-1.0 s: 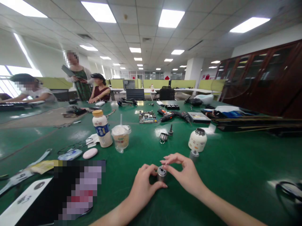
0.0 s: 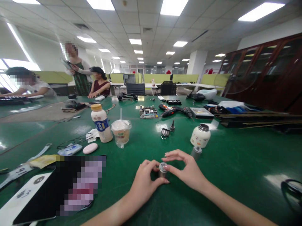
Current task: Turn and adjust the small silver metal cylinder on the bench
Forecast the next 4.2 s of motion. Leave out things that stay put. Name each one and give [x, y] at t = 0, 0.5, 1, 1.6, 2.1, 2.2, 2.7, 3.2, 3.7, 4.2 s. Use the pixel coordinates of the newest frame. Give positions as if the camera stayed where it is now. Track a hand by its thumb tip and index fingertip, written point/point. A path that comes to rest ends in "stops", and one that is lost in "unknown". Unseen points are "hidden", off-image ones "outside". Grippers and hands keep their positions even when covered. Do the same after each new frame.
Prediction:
right hand: [164, 164]/[166, 157] [171, 159]/[172, 155] [165, 163]/[167, 160] [164, 165]/[164, 156] [170, 161]/[171, 155] [170, 159]/[171, 154] [165, 164]/[165, 161] [166, 163]/[166, 157] [170, 159]/[170, 155] [166, 164]/[167, 161]

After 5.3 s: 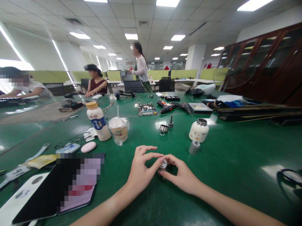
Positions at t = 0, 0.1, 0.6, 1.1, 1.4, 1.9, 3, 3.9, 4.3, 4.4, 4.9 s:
left hand: [160, 158]/[163, 155] [156, 155]/[159, 153] [155, 155]/[158, 153] [162, 161]/[166, 152] [162, 162]/[166, 150] [161, 158]/[162, 150] [163, 162]/[164, 153] [153, 158]/[151, 152] [163, 162]/[160, 153] stops

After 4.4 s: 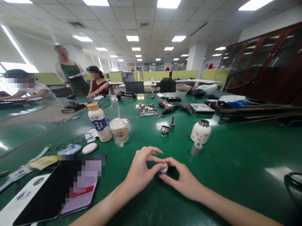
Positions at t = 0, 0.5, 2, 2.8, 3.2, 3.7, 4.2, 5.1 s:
left hand: [164, 165]/[162, 156] [163, 164]/[162, 155] [161, 165]/[164, 154] [155, 154]/[152, 150] [155, 156]/[152, 152] [161, 165]/[164, 157] [158, 158]/[156, 150] [163, 164]/[160, 155]

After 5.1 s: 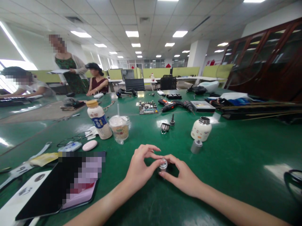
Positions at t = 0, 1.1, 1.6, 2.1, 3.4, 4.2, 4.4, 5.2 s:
left hand: [163, 161]/[160, 153] [157, 154]/[154, 148] [154, 152]/[151, 149] [162, 160]/[160, 157] [152, 155]/[151, 149] [161, 163]/[164, 154] [162, 163]/[162, 151] [154, 154]/[152, 148]

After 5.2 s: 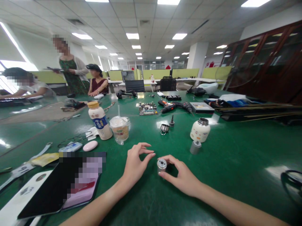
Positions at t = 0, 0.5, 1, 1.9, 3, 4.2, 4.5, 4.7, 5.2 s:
left hand: [154, 154]/[152, 148] [161, 162]/[163, 152] [155, 153]/[151, 146] [162, 162]/[164, 154] [153, 157]/[152, 148] [164, 173]/[164, 159] [164, 172]/[164, 161] stops
right hand: [160, 173]/[159, 162] [161, 173]/[160, 164] [160, 174]/[158, 163] [160, 173]/[159, 163] [160, 174]/[159, 162] [169, 173]/[162, 163] [164, 165]/[160, 158] [163, 160]/[160, 159] [167, 160]/[163, 153]

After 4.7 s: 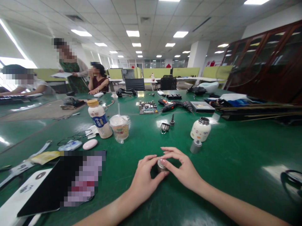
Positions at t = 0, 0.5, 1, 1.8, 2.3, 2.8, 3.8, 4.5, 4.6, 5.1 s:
right hand: [163, 159]/[160, 158] [167, 159]/[163, 152] [163, 160]/[160, 155] [164, 156]/[161, 155] [168, 156]/[164, 151] [162, 161]/[161, 158] [165, 156]/[167, 153] [160, 162]/[158, 160] [161, 163]/[158, 157] [169, 160]/[163, 150]

